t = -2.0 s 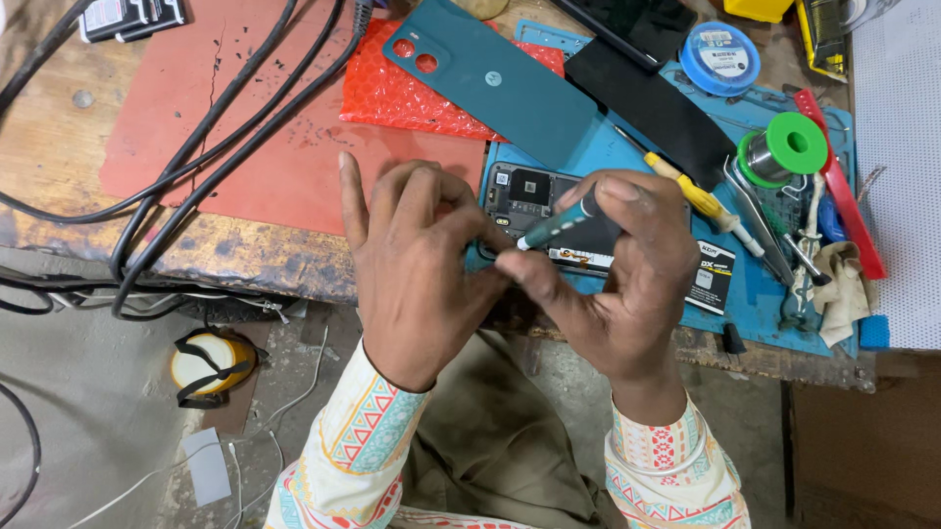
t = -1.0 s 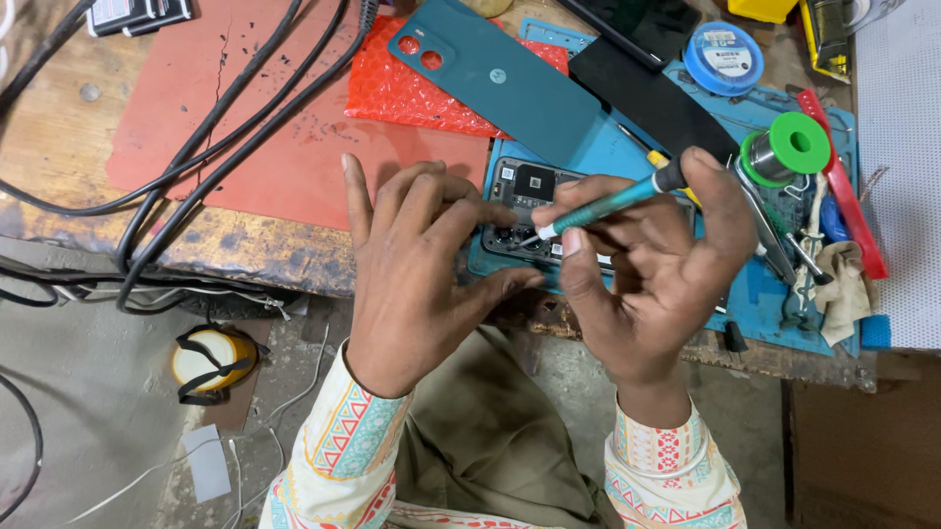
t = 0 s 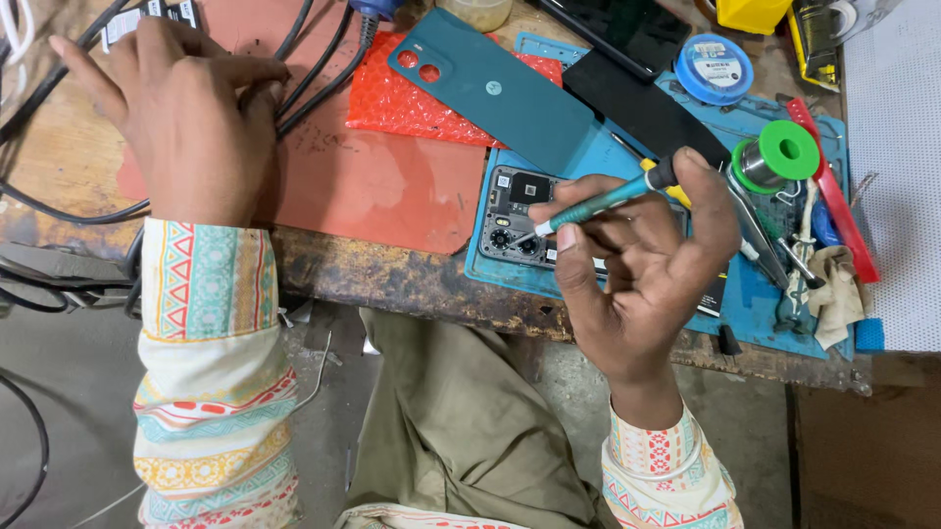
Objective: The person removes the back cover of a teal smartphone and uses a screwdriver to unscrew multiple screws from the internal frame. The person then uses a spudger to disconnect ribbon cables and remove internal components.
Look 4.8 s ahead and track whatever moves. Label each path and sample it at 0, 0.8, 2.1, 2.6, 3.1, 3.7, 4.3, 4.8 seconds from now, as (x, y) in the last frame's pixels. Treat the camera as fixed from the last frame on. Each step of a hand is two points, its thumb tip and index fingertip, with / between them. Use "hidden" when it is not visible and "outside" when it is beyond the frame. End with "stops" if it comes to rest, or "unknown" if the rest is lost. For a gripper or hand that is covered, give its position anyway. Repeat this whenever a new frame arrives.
teal precision screwdriver: (603, 201) (576, 210) (509, 215) (519, 206) (533, 195) (548, 186) (573, 156) (509, 135)
left hand: (260, 110)/(270, 79) (457, 235)/(476, 199) (469, 253)/(476, 172) (492, 248)/(473, 224) (498, 246)/(491, 216) (504, 261)/(457, 207) (327, 161)/(319, 144) (267, 133)/(270, 91)
right hand: (565, 230)/(681, 170) (557, 231)/(636, 176) (509, 235)/(542, 157) (486, 244)/(565, 145) (517, 226)/(584, 148) (518, 220)/(613, 141) (540, 184)/(651, 121) (489, 174)/(537, 99)

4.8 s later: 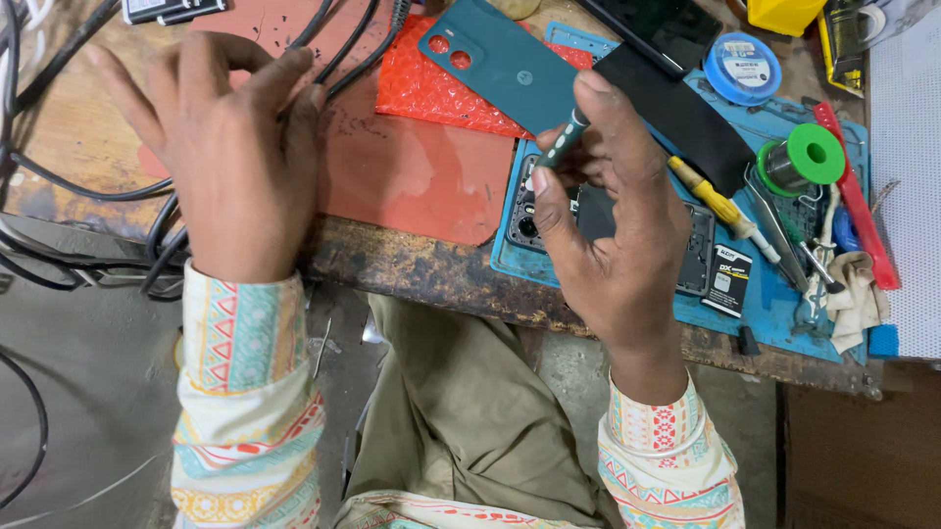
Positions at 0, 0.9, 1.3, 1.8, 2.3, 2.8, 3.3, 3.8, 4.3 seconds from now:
teal precision screwdriver: (563, 141) (590, 164) (588, 165) (598, 151) (675, 156) (656, 120) (629, 128) (611, 154) (605, 157)
left hand: (305, 123)/(311, 80) (545, 217)/(541, 174) (545, 214)/(540, 186) (546, 243)/(514, 147) (508, 197)/(496, 184) (295, 49)/(291, 21) (544, 258)/(562, 101) (545, 293)/(549, 121) (543, 236)/(544, 126)
right hand: (536, 179)/(601, 106) (561, 190)/(649, 115) (562, 191)/(648, 112) (556, 186)/(662, 113) (623, 169)/(787, 123) (612, 143)/(745, 85) (590, 154)/(707, 85) (576, 182)/(675, 110) (595, 172)/(681, 92)

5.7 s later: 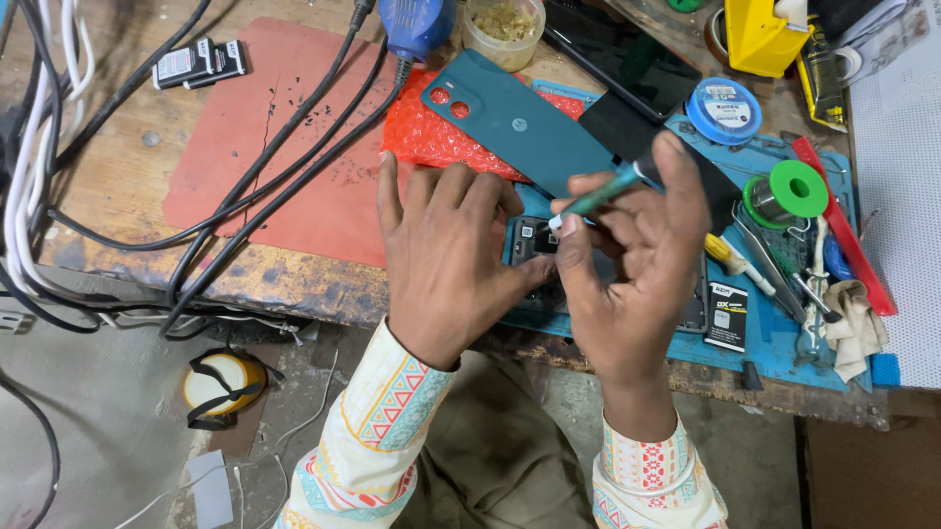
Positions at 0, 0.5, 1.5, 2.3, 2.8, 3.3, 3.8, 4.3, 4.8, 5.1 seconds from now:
teal precision screwdriver: (603, 194) (613, 199) (613, 178) (566, 172) (573, 170) (565, 179) (574, 178) (578, 184) (584, 182) (584, 175)
left hand: (548, 260)/(507, 214) (539, 270)/(517, 217) (266, 109)/(276, 82) (483, 221)/(500, 186) (510, 227)/(526, 194) (520, 222)/(521, 209) (526, 222)/(521, 205) (533, 220)/(523, 198) (543, 220)/(537, 190) (542, 222)/(505, 195)
right hand: (560, 215)/(665, 149) (571, 223)/(682, 164) (573, 200)/(688, 146) (545, 196)/(605, 137) (540, 188)/(613, 126) (528, 206)/(601, 135) (545, 206)/(620, 145) (543, 204)/(617, 146) (559, 199)/(628, 144) (541, 204)/(622, 145)

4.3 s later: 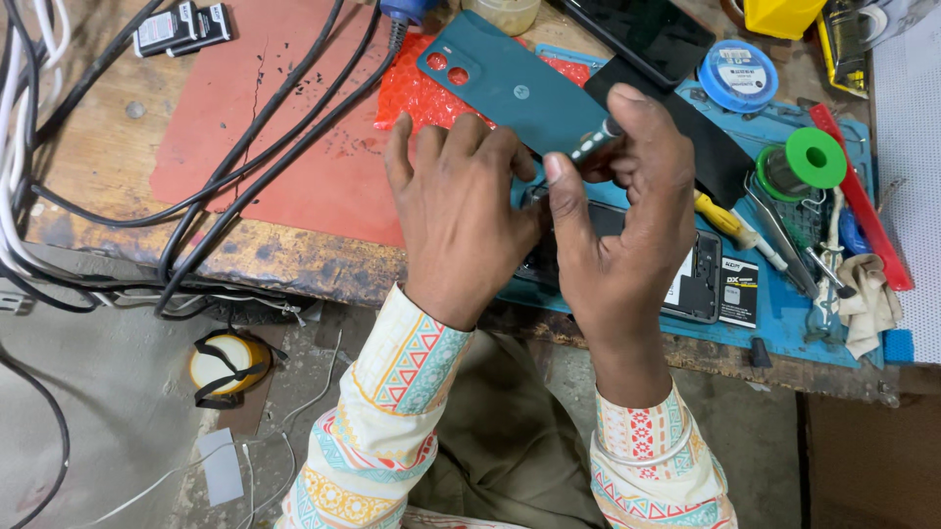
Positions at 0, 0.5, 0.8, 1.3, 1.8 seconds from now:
teal precision screwdriver: (585, 150) (592, 147) (592, 139) (627, 147) (627, 147)
left hand: (537, 191)/(526, 168) (547, 191)/(541, 158) (546, 194)/(507, 164) (537, 229)/(507, 176) (536, 219)/(518, 179)
right hand: (548, 172)/(629, 106) (565, 167)/(641, 104) (545, 173)/(635, 105) (578, 168)/(705, 120) (580, 165)/(702, 121)

